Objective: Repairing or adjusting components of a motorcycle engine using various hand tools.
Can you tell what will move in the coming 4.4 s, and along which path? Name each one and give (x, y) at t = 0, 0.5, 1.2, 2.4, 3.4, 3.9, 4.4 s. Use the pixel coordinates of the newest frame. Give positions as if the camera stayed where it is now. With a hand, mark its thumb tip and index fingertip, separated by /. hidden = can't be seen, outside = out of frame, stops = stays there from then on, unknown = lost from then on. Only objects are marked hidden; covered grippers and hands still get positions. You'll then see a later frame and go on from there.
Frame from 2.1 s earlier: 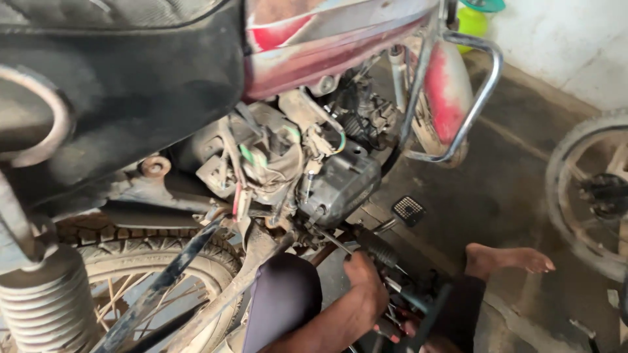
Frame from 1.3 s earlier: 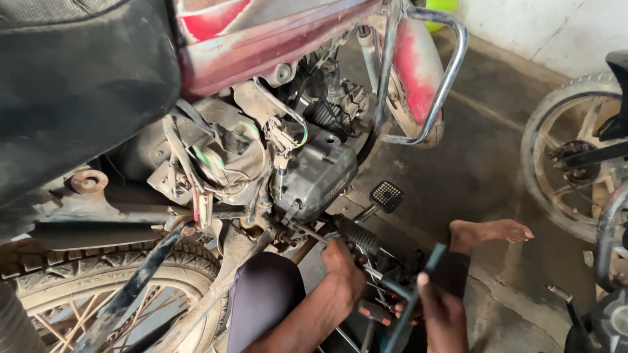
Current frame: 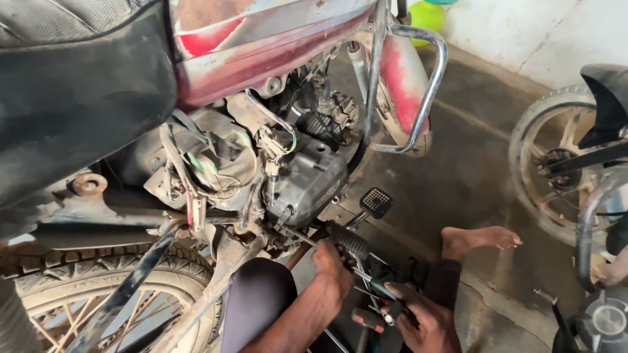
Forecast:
T-handle socket wrench with teal grip: (361, 274) (366, 275) (363, 271) (353, 272) (374, 300) (366, 292) (363, 291)
left hand: (331, 242)/(336, 246) (332, 237)/(336, 241) (326, 241)/(332, 245) (317, 234)/(335, 242) (310, 238)/(308, 230) (317, 232)/(312, 222) (313, 230)/(309, 223)
right hand: (398, 308)/(391, 284) (392, 299)/(387, 280) (390, 299)/(377, 274) (368, 286)/(370, 273) (392, 319)/(396, 308) (381, 315)/(387, 303) (379, 317)/(379, 296)

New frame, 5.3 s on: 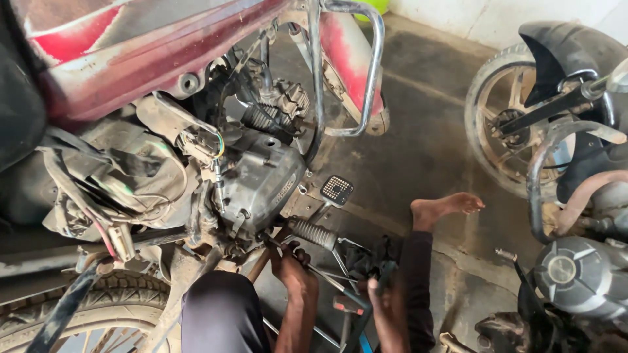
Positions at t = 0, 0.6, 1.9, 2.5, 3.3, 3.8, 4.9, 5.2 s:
T-handle socket wrench with teal grip: (332, 280) (336, 279) (333, 273) (333, 275) (332, 277) (333, 278) (337, 272) (334, 267)
left hand: (285, 247)/(271, 236) (279, 240)/(279, 234) (297, 247)/(302, 244) (296, 250)/(298, 244) (296, 250)/(287, 238) (297, 251)/(288, 239) (291, 246)/(276, 233) (288, 245)/(282, 238)
right hand: (376, 285)/(383, 273) (379, 329)/(374, 298) (377, 339)/(369, 325) (392, 294)/(385, 273) (371, 323)/(369, 300) (376, 309)/(378, 274) (378, 291)/(368, 298) (373, 291)/(377, 283)

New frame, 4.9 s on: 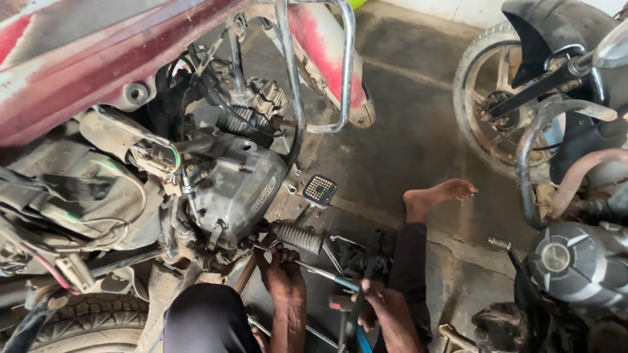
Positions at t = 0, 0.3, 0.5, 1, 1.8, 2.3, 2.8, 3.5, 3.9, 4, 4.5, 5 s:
left hand: (275, 249)/(259, 237) (272, 249)/(266, 242) (289, 252)/(291, 251) (294, 253)/(294, 252) (292, 255)/(293, 256) (288, 249)/(286, 249) (288, 250)/(286, 251) (280, 247)/(287, 245) (280, 247)/(286, 245) (280, 247)/(286, 245) (264, 255)/(264, 249) (257, 239)/(243, 234)
right hand: (367, 288)/(358, 295) (358, 291)/(363, 281) (363, 273)/(363, 299) (375, 316)/(361, 310) (379, 290)/(368, 268) (363, 303)/(359, 290) (359, 282)/(354, 275) (366, 265)/(355, 282) (363, 286)/(348, 267) (356, 290)/(341, 272) (368, 294)/(340, 270) (338, 287)/(325, 263)

